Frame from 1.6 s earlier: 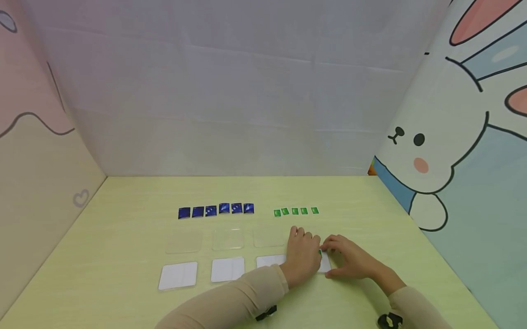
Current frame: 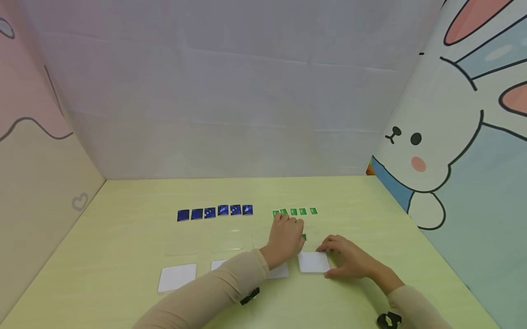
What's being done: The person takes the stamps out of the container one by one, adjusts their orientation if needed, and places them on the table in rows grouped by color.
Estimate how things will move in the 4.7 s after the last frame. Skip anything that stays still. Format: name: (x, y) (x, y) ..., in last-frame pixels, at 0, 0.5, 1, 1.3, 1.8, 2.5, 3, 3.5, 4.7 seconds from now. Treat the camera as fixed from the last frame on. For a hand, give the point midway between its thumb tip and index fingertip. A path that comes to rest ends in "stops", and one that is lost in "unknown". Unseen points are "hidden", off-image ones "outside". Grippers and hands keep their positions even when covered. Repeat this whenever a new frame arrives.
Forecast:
small green stamp: (304, 238) (298, 230) (289, 224) (286, 223) (280, 221) (273, 219) (269, 216) stops
left hand: (299, 236) (294, 230) (285, 223) (281, 220) (278, 216) (267, 214) (262, 210) stops

